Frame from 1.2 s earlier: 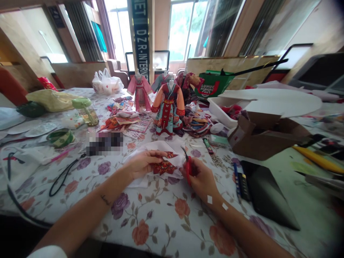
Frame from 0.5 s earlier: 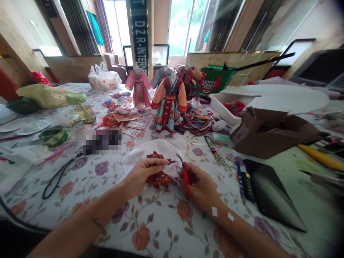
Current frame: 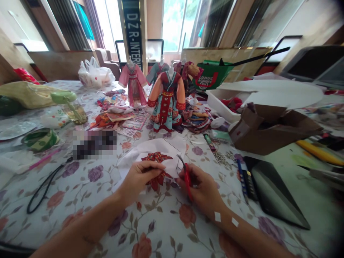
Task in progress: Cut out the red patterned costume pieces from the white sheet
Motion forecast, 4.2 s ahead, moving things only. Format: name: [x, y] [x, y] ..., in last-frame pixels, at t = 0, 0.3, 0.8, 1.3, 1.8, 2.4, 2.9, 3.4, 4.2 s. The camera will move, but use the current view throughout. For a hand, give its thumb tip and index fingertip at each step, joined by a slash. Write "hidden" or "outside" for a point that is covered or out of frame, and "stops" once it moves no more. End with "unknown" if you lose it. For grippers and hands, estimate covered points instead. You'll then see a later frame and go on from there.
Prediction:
red-handled scissors: [187, 176] [185, 177] [191, 173] [182, 193] stops
left hand: [163, 170]/[165, 168] [163, 170]/[166, 167] [163, 169]/[163, 160] [161, 168]/[163, 157] [163, 170]/[164, 159] stops
right hand: [178, 177]/[181, 179] [177, 179]/[181, 180] [180, 173]/[183, 175] [169, 191]/[181, 211] [167, 195]/[178, 210] [169, 191]/[180, 210] [168, 192]/[179, 210] [169, 188]/[179, 209] [167, 191]/[178, 209]

